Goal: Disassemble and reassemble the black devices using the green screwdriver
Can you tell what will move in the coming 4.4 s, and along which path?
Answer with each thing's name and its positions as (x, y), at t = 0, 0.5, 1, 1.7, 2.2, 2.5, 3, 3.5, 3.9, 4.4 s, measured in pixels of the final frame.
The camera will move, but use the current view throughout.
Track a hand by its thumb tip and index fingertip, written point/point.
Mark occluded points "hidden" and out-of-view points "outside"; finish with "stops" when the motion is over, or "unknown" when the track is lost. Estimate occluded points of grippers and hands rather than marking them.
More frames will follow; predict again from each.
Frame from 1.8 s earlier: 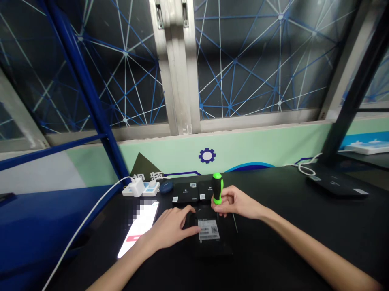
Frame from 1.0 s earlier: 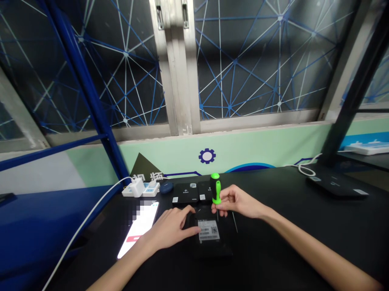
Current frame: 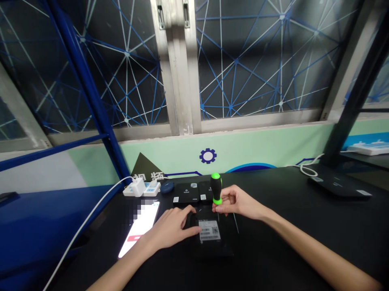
lime green and black screwdriver: (217, 196) (217, 196) (220, 197) (217, 195) (218, 196) (218, 195) (216, 194) (216, 191) (220, 186) (233, 192)
left hand: (202, 229)/(196, 215) (201, 229)/(196, 215) (201, 229)/(196, 215) (201, 229)/(196, 215) (201, 229)/(196, 215) (201, 229)/(196, 215) (201, 229)/(196, 215) (201, 230)/(196, 215) (201, 229)/(196, 216) (201, 229)/(197, 207)
right hand: (216, 212)/(217, 210) (217, 208)/(217, 210) (218, 215)/(219, 207) (218, 210)/(217, 211) (217, 212)/(217, 209) (217, 210)/(217, 211) (215, 212)/(216, 207) (215, 203)/(214, 207) (219, 198)/(217, 200) (224, 191)/(229, 200)

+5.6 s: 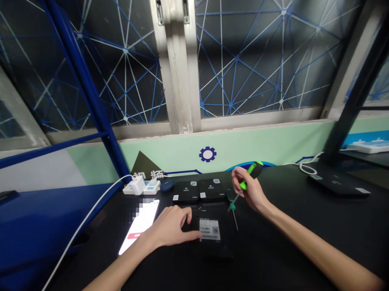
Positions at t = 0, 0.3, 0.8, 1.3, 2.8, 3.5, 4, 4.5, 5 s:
lime green and black screwdriver: (245, 183) (244, 185) (242, 201) (241, 205) (243, 211) stops
black device cover with white label: (210, 230) (209, 237) (210, 235) (207, 232) (208, 236) (208, 225) (206, 225) (208, 227) (209, 234)
left hand: (201, 234)/(188, 226) (200, 226)/(198, 222) (199, 226)/(193, 221) (199, 233)/(198, 213) (198, 261)/(199, 219) (201, 245)/(196, 209) (194, 208)/(192, 205) (198, 225)/(197, 206) (202, 236)/(195, 219)
right hand: (236, 168)/(234, 178) (238, 166)/(241, 180) (229, 184)/(231, 185) (230, 186)/(235, 186) (219, 206)/(216, 202) (217, 210)/(216, 209) (215, 213)/(218, 208) (217, 217)/(223, 215) (226, 192)/(230, 194)

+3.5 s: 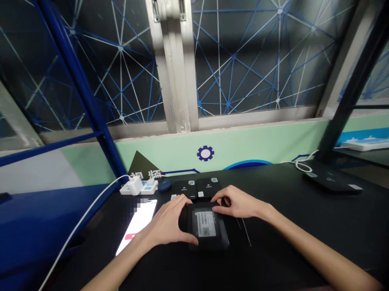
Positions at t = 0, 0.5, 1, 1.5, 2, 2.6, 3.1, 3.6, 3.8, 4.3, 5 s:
small dark green screwdriver: (236, 218) (236, 218) (236, 218) (236, 218) (231, 205) (226, 189) (222, 177) (221, 182) (221, 183) (218, 181) (216, 181)
black device cover with white label: (206, 224) (204, 224) (206, 225) (207, 233) (207, 232) (207, 232) (207, 233) (208, 230) stops
black device base with green circuit board: (207, 231) (205, 232) (206, 234) (208, 240) (208, 240) (209, 240) (209, 240) (209, 237) stops
left hand: (199, 244)/(193, 208) (191, 207)/(190, 204) (196, 224)/(195, 205) (200, 235)/(193, 218) (200, 233)/(194, 218) (199, 232)/(194, 217) (200, 234)/(195, 215) (200, 263)/(205, 212) (199, 260)/(203, 211) (201, 256)/(203, 210) (200, 251)/(201, 215)
right hand: (214, 209)/(214, 207) (213, 212)/(215, 207) (215, 216)/(220, 213) (224, 191)/(227, 192) (227, 199)/(231, 197) (223, 181)/(236, 183) (223, 178)/(229, 171) (218, 186)/(219, 176) (217, 186)/(218, 177) (215, 187)/(221, 180) (214, 185)/(216, 179)

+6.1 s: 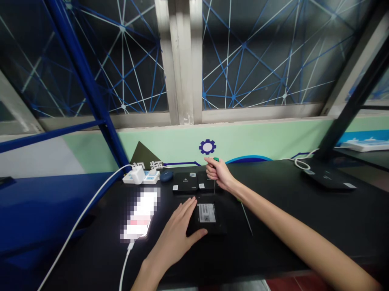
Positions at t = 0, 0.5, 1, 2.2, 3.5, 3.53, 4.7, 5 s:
small dark green screwdriver: (215, 174) (211, 170) (216, 173) (216, 172) (213, 181) stops
left hand: (205, 229)/(198, 200) (204, 225)/(198, 198) (204, 226)/(197, 198) (204, 226)/(197, 197) (207, 243)/(201, 201) (207, 244)/(202, 202) stops
right hand: (205, 158)/(214, 166) (205, 153)/(210, 163) (208, 154)/(217, 164) (210, 152)/(218, 162) (203, 164)/(210, 168) stops

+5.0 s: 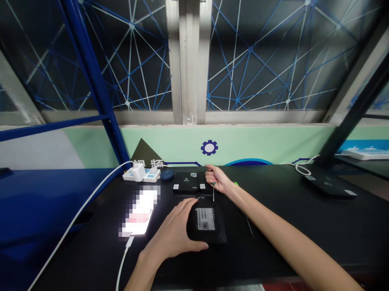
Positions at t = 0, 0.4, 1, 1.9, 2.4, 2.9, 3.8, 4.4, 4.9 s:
small dark green screwdriver: (213, 183) (213, 181) (229, 178) (228, 200) (228, 201) (228, 202) (231, 198) stops
black device cover with white label: (205, 219) (206, 215) (204, 213) (206, 215) (207, 215) (207, 216) (206, 215) (209, 214) (210, 212)
left hand: (205, 246)/(200, 200) (205, 240)/(197, 197) (204, 236)/(194, 196) (207, 240)/(197, 198) (207, 239)/(198, 198) (207, 239)/(197, 198) (199, 245)/(192, 200) (200, 241)/(195, 200) (202, 234)/(196, 200)
right hand: (205, 165)/(212, 169) (205, 163)/(212, 168) (221, 158)/(226, 171) (224, 181)/(227, 183) (222, 181)/(227, 184) (222, 178)/(227, 182) (218, 241)/(201, 199) (217, 238)/(202, 203) (220, 234)/(211, 206)

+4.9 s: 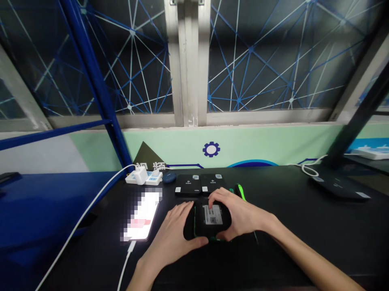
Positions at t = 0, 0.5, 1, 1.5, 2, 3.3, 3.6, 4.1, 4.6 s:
black device cover with white label: (213, 216) (218, 194) (209, 186) stops
left hand: (205, 239)/(198, 203) (196, 219)/(196, 203) (193, 217)/(194, 204) stops
right hand: (223, 239)/(213, 210) (223, 210)/(221, 191) (211, 198)/(213, 183) (210, 198)/(210, 185) (211, 196)/(211, 184) (216, 202)/(208, 184) (217, 202)/(208, 186) (219, 193)/(219, 197) (223, 218)/(220, 217)

